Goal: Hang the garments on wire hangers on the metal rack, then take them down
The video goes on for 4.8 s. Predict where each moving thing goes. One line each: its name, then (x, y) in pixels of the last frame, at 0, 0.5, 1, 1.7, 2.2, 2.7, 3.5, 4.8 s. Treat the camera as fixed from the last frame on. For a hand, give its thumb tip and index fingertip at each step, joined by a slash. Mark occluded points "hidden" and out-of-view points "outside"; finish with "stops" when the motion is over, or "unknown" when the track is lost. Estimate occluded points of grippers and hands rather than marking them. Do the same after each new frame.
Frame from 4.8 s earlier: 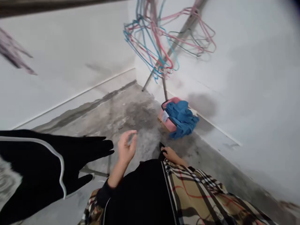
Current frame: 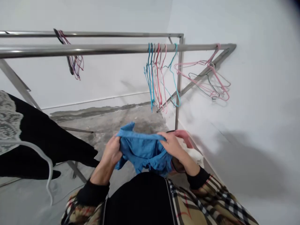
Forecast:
blue blouse: (143, 150) (134, 156) (128, 165) (137, 152) (136, 155) (137, 158) (146, 149) (144, 153)
turquoise wire hanger: (172, 83) (172, 83) (177, 79) (173, 161) (185, 167) (177, 165) (160, 147) (143, 141)
left hand: (121, 132)/(122, 131) (133, 140)/(126, 144) (128, 140)/(123, 144) (127, 134)/(125, 136) (127, 134)/(126, 137) (131, 137)/(130, 139) (147, 148)/(150, 145) (125, 143)/(125, 139)
right hand: (161, 140)/(156, 137) (179, 115)/(175, 112) (186, 87)/(182, 88) (180, 168)/(179, 170) (190, 177)/(185, 176) (184, 168)/(176, 172) (159, 147)/(154, 152) unknown

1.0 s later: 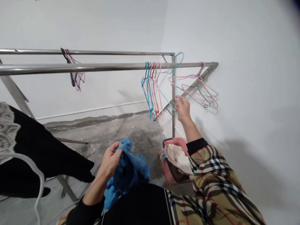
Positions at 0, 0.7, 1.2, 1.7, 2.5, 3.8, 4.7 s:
blue blouse: (127, 172) (135, 159) (133, 161) (132, 164) (143, 156) (136, 165) (135, 160)
turquoise wire hanger: (171, 91) (171, 168) (182, 173) (175, 171) (158, 154) (142, 148) (135, 145)
left hand: (128, 148)/(122, 152) (127, 141)/(125, 143) (126, 142)/(126, 144) (130, 145)/(129, 147) (146, 155)/(149, 151) (124, 150)/(125, 146) (118, 153)/(119, 150)
right hand: (179, 97)/(175, 98) (178, 174)/(178, 177) (188, 183)/(184, 183) (182, 174)/(175, 178) (157, 153)/(153, 159) unknown

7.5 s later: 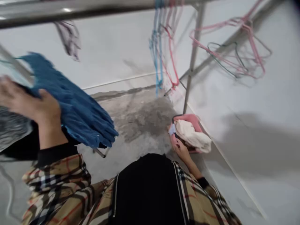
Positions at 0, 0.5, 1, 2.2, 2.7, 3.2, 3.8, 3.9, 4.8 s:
white top: (196, 137) (196, 137) (199, 138) hidden (168, 137) (164, 130) (165, 139) (166, 138) (159, 143)
right hand: (176, 145)/(175, 139) (192, 148)/(194, 147) (205, 133)/(204, 133) unknown

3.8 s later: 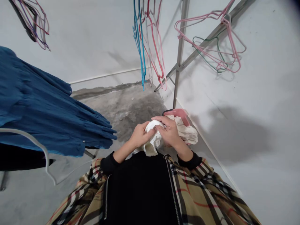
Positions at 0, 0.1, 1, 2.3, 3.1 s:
white top: (153, 134) (154, 133) (147, 139) (146, 126) (126, 134)
left hand: (155, 128)/(153, 128) (151, 128)/(150, 124) (153, 125)/(155, 124) (128, 118)/(129, 117) (114, 123)/(113, 121)
right hand: (157, 124)/(151, 120) (157, 124)/(152, 120) (154, 126)/(152, 127) (174, 119)/(169, 115) (170, 92)/(167, 92)

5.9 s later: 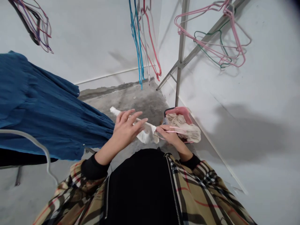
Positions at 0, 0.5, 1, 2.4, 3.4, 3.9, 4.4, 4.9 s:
white top: (143, 131) (138, 128) (138, 133) (146, 133) (143, 128) (149, 130) (143, 126) (119, 116)
light pink wire hanger: (162, 129) (158, 118) (159, 123) (139, 124) (141, 114) (151, 110) (151, 108) (115, 100)
left hand: (143, 127)/(147, 121) (131, 122)/(137, 117) (130, 124)/(137, 120) (113, 133)/(116, 129) (120, 122)/(122, 120) (105, 117)/(106, 115) (101, 116)/(102, 113) (143, 132)/(139, 124)
right hand: (156, 128)/(155, 134) (167, 127)/(165, 128) (152, 129)/(153, 129) (176, 114)/(174, 112) (166, 119)/(161, 117) (174, 119)/(169, 116) (171, 119)/(166, 116) (137, 126)/(136, 114)

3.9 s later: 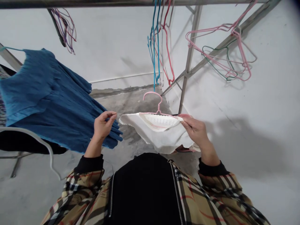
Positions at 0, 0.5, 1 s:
white top: (157, 131) (151, 127) (130, 115)
light pink wire hanger: (158, 112) (158, 111) (124, 101)
left hand: (117, 115)/(117, 113) (112, 114)/(113, 111) (151, 133)/(147, 124)
right hand: (182, 122)/(177, 120) (179, 122)/(174, 119) (147, 126)/(146, 115)

